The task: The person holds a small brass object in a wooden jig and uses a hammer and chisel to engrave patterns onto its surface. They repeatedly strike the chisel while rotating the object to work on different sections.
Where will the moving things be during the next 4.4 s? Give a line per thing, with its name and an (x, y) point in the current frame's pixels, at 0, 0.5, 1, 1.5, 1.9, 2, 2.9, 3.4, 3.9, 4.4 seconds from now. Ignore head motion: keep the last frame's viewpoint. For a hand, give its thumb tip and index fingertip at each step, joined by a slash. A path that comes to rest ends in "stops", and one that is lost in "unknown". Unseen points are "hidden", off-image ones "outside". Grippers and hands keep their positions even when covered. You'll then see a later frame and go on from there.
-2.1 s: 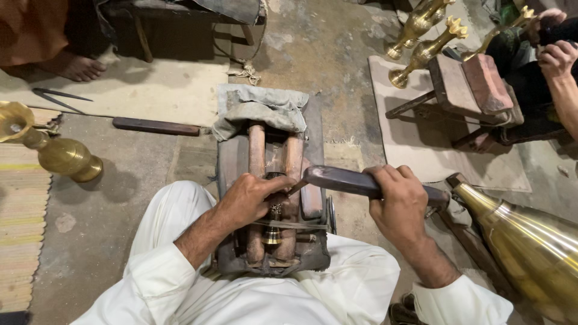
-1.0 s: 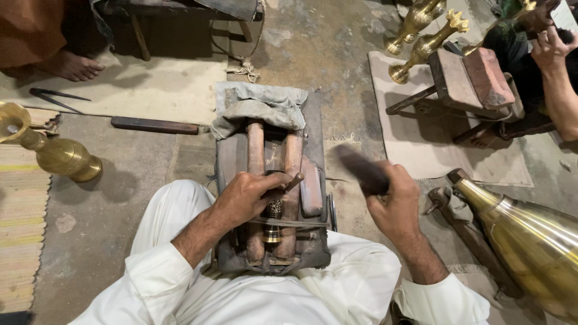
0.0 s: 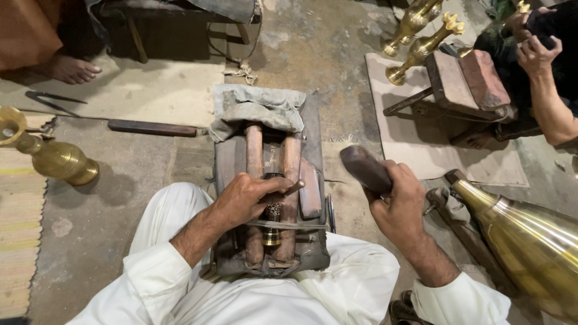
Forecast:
dark wooden striking stick: (377, 179) (377, 186) (378, 190) (380, 191) (359, 200) (353, 203) (376, 189) stops
thin metal chisel: (290, 190) (290, 190) (289, 187) (297, 188) (265, 155) (261, 169) (294, 183) (292, 187) (294, 188) (296, 184)
left hand: (278, 200)/(289, 184) (275, 201)/(290, 184) (280, 198)/(290, 177) (278, 197)/(295, 181) (273, 179)/(270, 159) (272, 183)/(268, 163) (281, 195)/(290, 180) (274, 197)/(290, 182) (277, 196)/(293, 182) (284, 194)/(294, 180)
right hand: (369, 184)/(375, 164) (381, 192)/(374, 174) (379, 200)/(375, 178) (384, 200)/(378, 177) (346, 214)/(351, 198) (336, 218)/(339, 204) (374, 195)/(368, 172) (376, 196)/(370, 175) (381, 199)/(378, 174) (378, 199)/(379, 176)

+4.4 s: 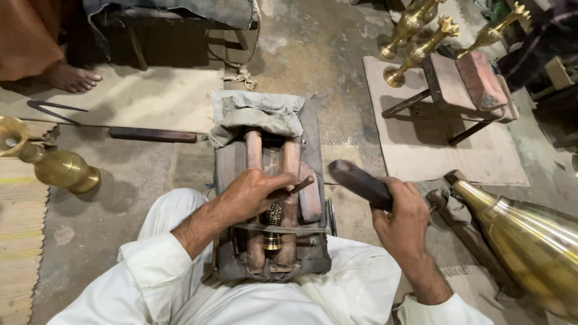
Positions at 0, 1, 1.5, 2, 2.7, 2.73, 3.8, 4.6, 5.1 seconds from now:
dark wooden striking stick: (377, 192) (343, 235) (368, 223) (372, 213) (370, 217) (376, 217) (371, 228) (356, 220) (337, 159)
thin metal chisel: (296, 188) (288, 177) (301, 192) (302, 194) (302, 196) (301, 196) (307, 198) (261, 176) (261, 185)
left hand: (285, 199)/(294, 184) (288, 195)/(294, 176) (286, 197)/(301, 185) (271, 199)/(301, 186) (274, 197)/(300, 190) (274, 197)/(300, 190) (280, 193)/(306, 190) (275, 187)/(266, 176) (273, 190)/(263, 180)
right hand: (378, 202)/(379, 179) (328, 243)/(333, 226) (360, 227)/(376, 205) (372, 227)/(376, 195) (372, 227)/(373, 202) (372, 226)/(376, 202) (367, 237)/(371, 213) (340, 229)/(346, 210) (336, 164)/(324, 140)

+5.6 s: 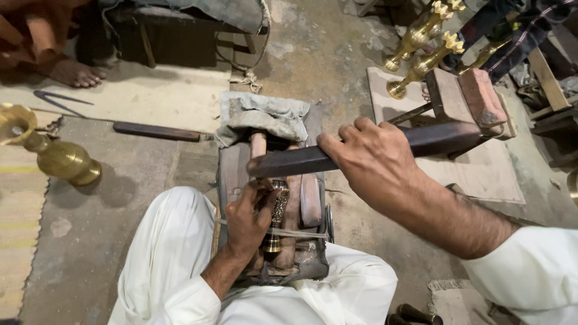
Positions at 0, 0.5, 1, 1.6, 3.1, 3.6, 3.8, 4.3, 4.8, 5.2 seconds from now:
dark wooden striking stick: (363, 151) (351, 149) (356, 150) (365, 153) (373, 180) (373, 175) (372, 177) (374, 172) (371, 174) (377, 165)
thin metal chisel: (263, 181) (267, 184) (269, 182) (269, 183) (289, 183) (293, 180) stops
left hand: (274, 192)/(267, 183) (277, 192)/(267, 181) (279, 193)/(272, 184) (280, 195)/(271, 187) (283, 195)/(288, 172) (283, 194)/(289, 172) (289, 191)/(291, 171) (285, 192)/(289, 174) (281, 190)/(288, 171) (286, 194)/(290, 171)
right hand: (349, 154)/(336, 141) (346, 149)/(338, 139) (351, 152)/(346, 141) (354, 149)/(347, 139) (374, 190)/(365, 164) (373, 183)/(368, 159) (373, 185)/(367, 163) (369, 181)/(372, 157) (373, 180)/(363, 159) (377, 177)/(378, 151)

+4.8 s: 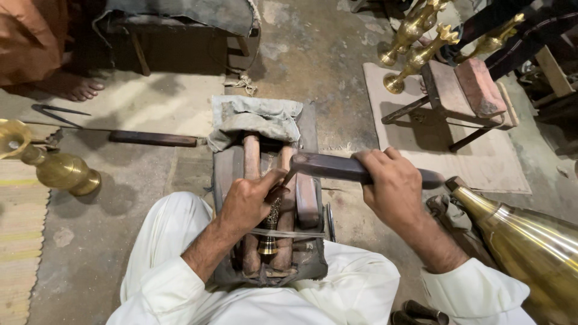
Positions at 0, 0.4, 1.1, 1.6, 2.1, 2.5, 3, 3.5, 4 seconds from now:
dark wooden striking stick: (367, 171) (372, 162) (386, 162) (371, 173) (377, 182) (351, 183) (350, 160) (366, 161) (363, 158)
thin metal chisel: (286, 180) (289, 178) (291, 178) (293, 180) (276, 173) (261, 185) (264, 189) (270, 189) (271, 188)
left hand: (279, 191)/(284, 172) (283, 195)/(285, 172) (279, 190)/(288, 170) (282, 194)/(289, 175) (276, 183)/(278, 168) (273, 195)/(264, 182) (273, 198)/(264, 186) (269, 203)/(264, 181) (272, 199)/(268, 186)
right hand: (369, 177)/(358, 156) (373, 174)/(372, 148) (366, 166)/(376, 155) (373, 180)/(366, 163) (371, 193)/(364, 169) (342, 195)/(340, 172) (345, 163)/(327, 147) (357, 162)/(342, 149) (356, 162)/(344, 150)

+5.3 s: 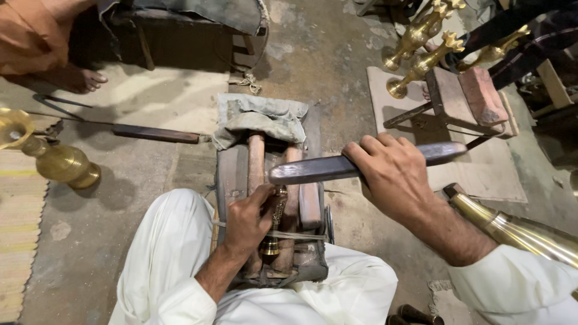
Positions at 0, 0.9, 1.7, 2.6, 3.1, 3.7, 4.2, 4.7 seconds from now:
dark wooden striking stick: (367, 162) (370, 164) (368, 164) (364, 189) (334, 276) (337, 262) (323, 246) (333, 235)
thin metal chisel: (275, 188) (273, 184) (272, 182) (236, 172) (230, 181) (241, 182) (249, 181) (273, 185)
left hand: (273, 200)/(272, 185) (278, 200)/(272, 185) (277, 202)/(272, 183) (253, 187)/(245, 174) (243, 201)/(237, 180) (250, 204)/(247, 184) (256, 205)/(249, 182) (278, 201)/(269, 183)
right hand: (364, 168)/(355, 153) (367, 166)/(356, 152) (368, 172)/(356, 154) (358, 200)/(368, 177) (325, 269)/(324, 276) (326, 253)/(323, 252) (306, 245)/(307, 239) (320, 244)/(321, 228)

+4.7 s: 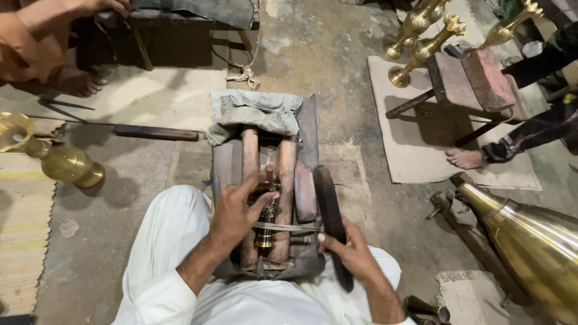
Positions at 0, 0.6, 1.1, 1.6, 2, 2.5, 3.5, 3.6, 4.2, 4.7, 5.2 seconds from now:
dark wooden striking stick: (333, 227) (347, 172) (327, 183) (347, 186) (367, 187) (371, 189) (370, 191) (382, 182) (381, 181) (386, 179) (363, 187)
thin metal chisel: (270, 179) (254, 187) (241, 162) (306, 165) (309, 170) (308, 172) (306, 171) (307, 169) (305, 171) (302, 171) (265, 158)
left hand: (275, 195)/(266, 177) (264, 196)/(258, 186) (256, 179)/(248, 158) (293, 181)/(299, 161) (295, 184)/(297, 169) (290, 180)/(299, 168) (290, 182)/(297, 167) (287, 181)/(298, 164) (278, 178)/(297, 163) (278, 181)/(296, 164) (275, 168)/(272, 147)
right hand: (320, 237)/(321, 220) (345, 178)/(327, 153) (311, 200)/(310, 182) (332, 200)/(335, 183) (361, 199)/(368, 178) (365, 202)/(373, 184) (368, 203)/(375, 185) (368, 199)/(377, 182) (366, 195)/(376, 178) (367, 194)/(376, 180) (352, 199)/(358, 182)

